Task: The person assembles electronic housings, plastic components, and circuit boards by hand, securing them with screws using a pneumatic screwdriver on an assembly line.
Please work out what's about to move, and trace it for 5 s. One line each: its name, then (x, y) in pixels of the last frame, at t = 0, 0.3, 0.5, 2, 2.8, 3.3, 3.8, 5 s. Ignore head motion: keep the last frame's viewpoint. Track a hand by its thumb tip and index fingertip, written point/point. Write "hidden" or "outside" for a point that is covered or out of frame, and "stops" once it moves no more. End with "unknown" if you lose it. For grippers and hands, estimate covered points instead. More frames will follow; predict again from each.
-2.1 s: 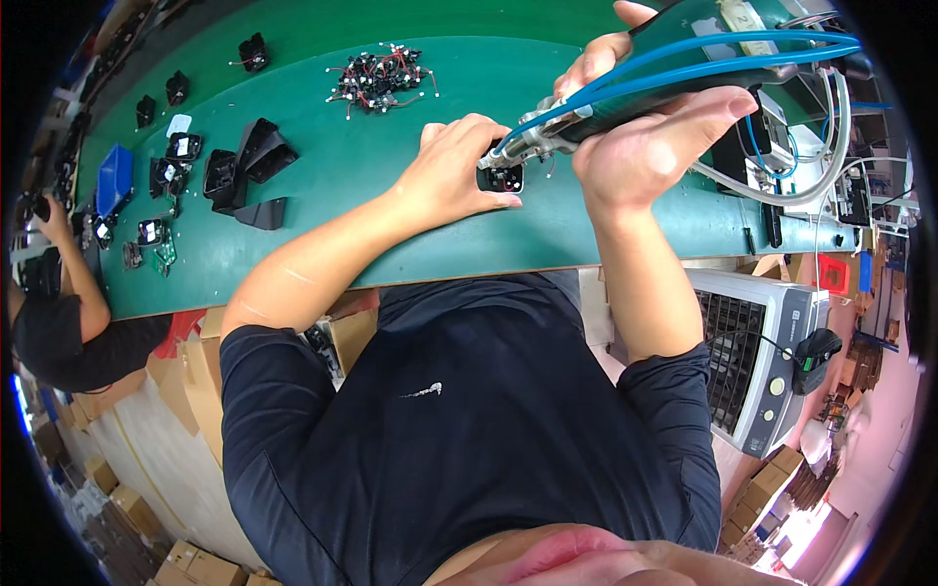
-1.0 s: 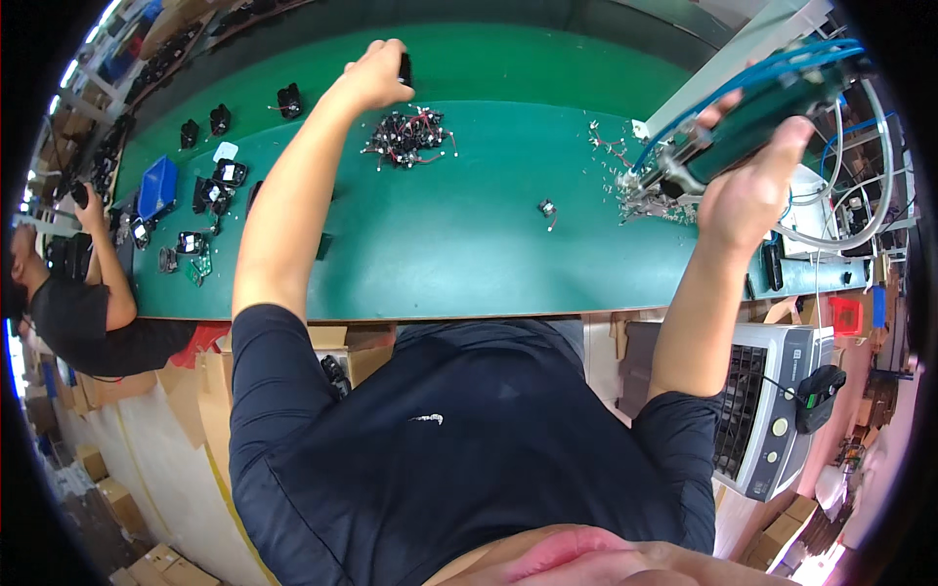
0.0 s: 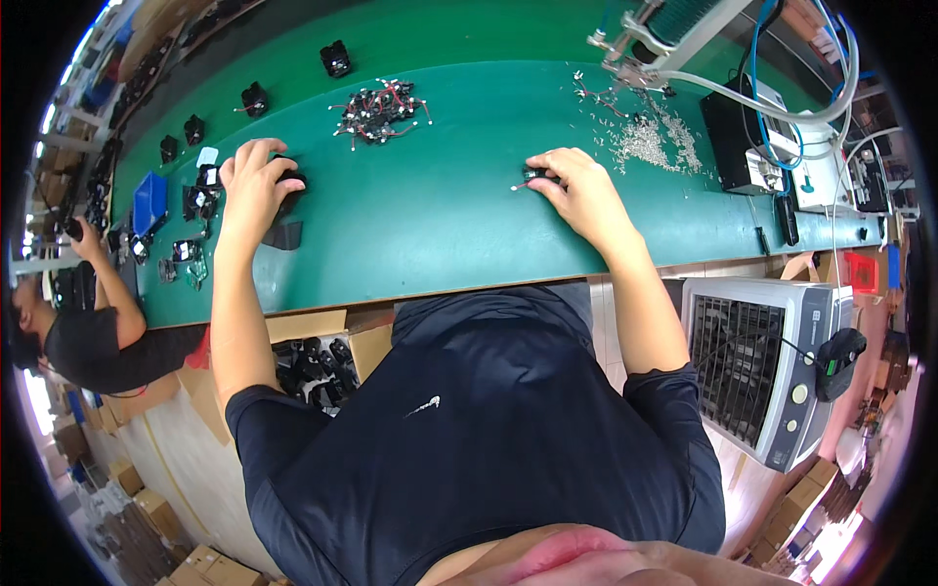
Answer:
green pneumatic screwdriver: (674, 21) (674, 21) (674, 21) (674, 21) (758, 42) (658, 87) (647, 87) (619, 66)
black plastic housing: (289, 188) (447, 199) (498, 192) (501, 206) (492, 171) stops
small wired circuit board: (533, 174) (535, 194) (553, 216) hidden (499, 185) stops
left hand: (297, 183)/(287, 164) (463, 178)/(452, 165) (512, 186)/(499, 161) (515, 231)/(533, 169) (512, 210)/(498, 167) (510, 209)/(494, 173) (510, 209)/(492, 175) (512, 208)/(506, 146)
right hand: (535, 188)/(533, 167) (537, 204)/(543, 193) (552, 226)/(557, 216) (523, 209)/(522, 204) unknown

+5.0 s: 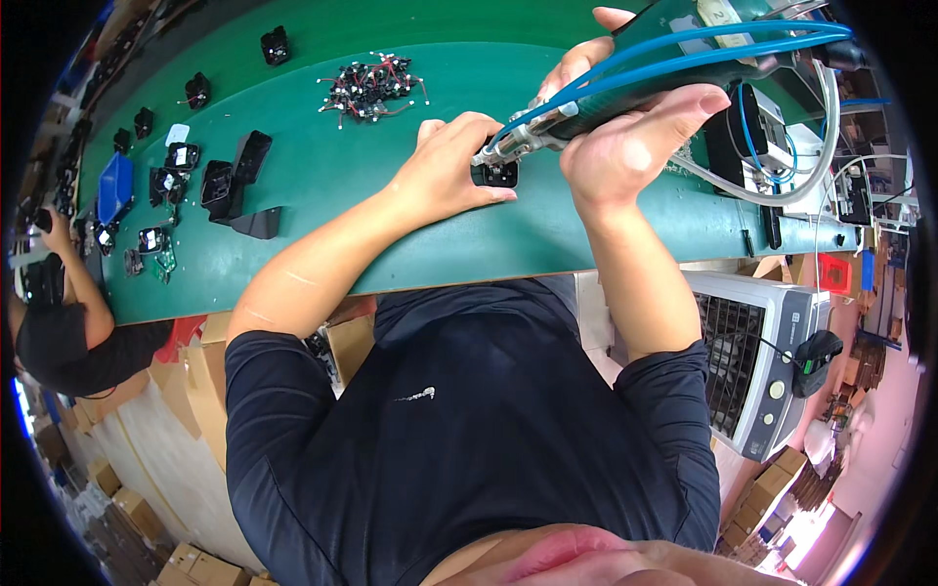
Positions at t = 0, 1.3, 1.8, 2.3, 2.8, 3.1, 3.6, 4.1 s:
green pneumatic screwdriver: (652, 70) (728, 80) (760, 33) stops
black plastic housing: (495, 164) (318, 29) (299, 37) stops
black plastic housing: (252, 155) (252, 155) (229, 162) (275, 124) (455, 130) (461, 133) (475, 153) (476, 154)
small wired circuit board: hidden hidden hidden (405, 73) (533, 182) (546, 192) (550, 192) (545, 198)
left hand: (507, 198)/(505, 133) (345, 49)/(332, 9) (268, 141)/(243, 124) (348, 81)/(368, 59) (480, 157)/(474, 96) (483, 166)/(473, 100) (489, 193)/(487, 113) (487, 194)/(489, 113)
right hand: (738, 112)/(603, 19) (783, 82)/(733, 53) (466, 111)/(465, 75) (411, 75)/(414, 65) (542, 189)/(543, 169) (542, 198)/(552, 177) (549, 198)/(558, 186) (553, 209)/(559, 177)

